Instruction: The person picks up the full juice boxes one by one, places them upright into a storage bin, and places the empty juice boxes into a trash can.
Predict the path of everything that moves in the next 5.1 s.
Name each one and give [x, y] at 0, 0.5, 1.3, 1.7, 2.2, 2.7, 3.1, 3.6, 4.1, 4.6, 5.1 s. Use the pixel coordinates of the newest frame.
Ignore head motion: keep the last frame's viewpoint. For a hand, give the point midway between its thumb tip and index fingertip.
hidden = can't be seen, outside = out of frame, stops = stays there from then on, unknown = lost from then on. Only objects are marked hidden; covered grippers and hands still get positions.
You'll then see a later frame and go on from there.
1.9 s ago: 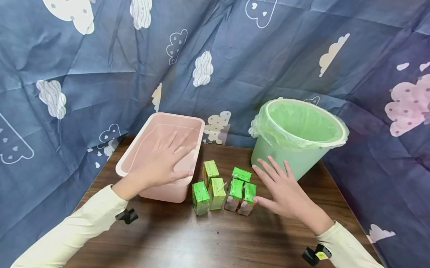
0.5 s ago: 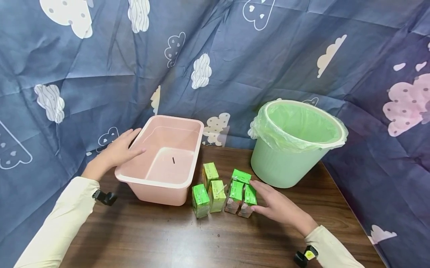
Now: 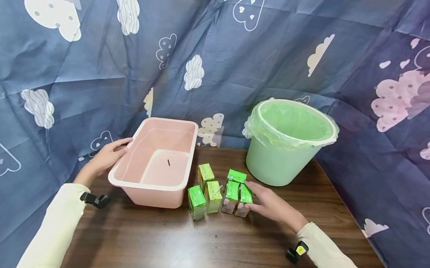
pink juice box with green top: [244, 200] [243, 201] [248, 194] [247, 189] [247, 181] [239, 174] [230, 166] [222, 152] [210, 146] [197, 139] [181, 134]
right hand: [252, 193] [251, 193] [257, 186] [256, 181] [255, 174] [248, 166] [240, 157] [232, 142] [218, 135] [205, 126] [188, 120]

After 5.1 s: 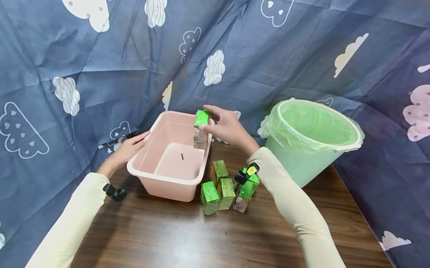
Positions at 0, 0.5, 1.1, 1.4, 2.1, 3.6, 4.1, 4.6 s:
pink juice box with green top: [201, 130] [186, 130] [171, 135] [170, 137] [170, 141] [168, 144] stops
right hand: [208, 116] [192, 116] [176, 120] [175, 124] [175, 134] [175, 138] [175, 140] [181, 145]

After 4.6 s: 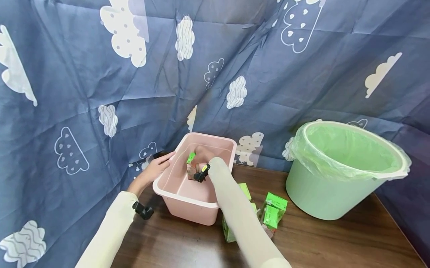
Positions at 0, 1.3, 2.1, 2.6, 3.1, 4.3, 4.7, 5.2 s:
right hand: [202, 163] [208, 145] [245, 160] [260, 176] [283, 193] [289, 204] stops

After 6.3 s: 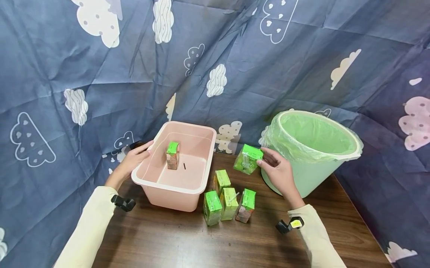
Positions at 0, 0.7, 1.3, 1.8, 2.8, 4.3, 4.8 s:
green juice box: [248, 159] [235, 142] [220, 132] [211, 126] [196, 133] [187, 147] [187, 148]
right hand: [266, 154] [253, 138] [237, 128] [227, 122] [209, 125] [196, 140] [196, 141]

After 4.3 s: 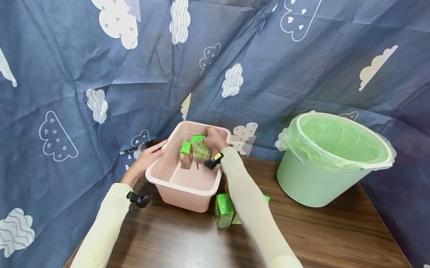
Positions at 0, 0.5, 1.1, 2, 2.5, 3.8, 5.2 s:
right hand: [210, 140] [210, 141] [210, 141] [215, 147] [214, 147] [225, 134] [272, 187]

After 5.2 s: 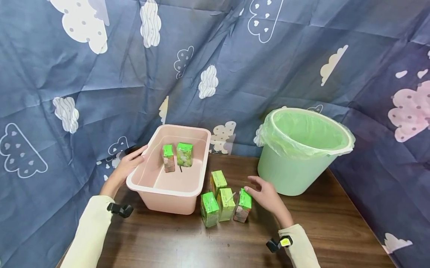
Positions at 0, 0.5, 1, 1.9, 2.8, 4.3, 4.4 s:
pink juice box with green top: [243, 205] [243, 205] [244, 206] [248, 200] [242, 162] [179, 157] [179, 159]
right hand: [253, 182] [251, 193] [252, 199] [256, 192] [251, 156] [182, 152] [182, 155]

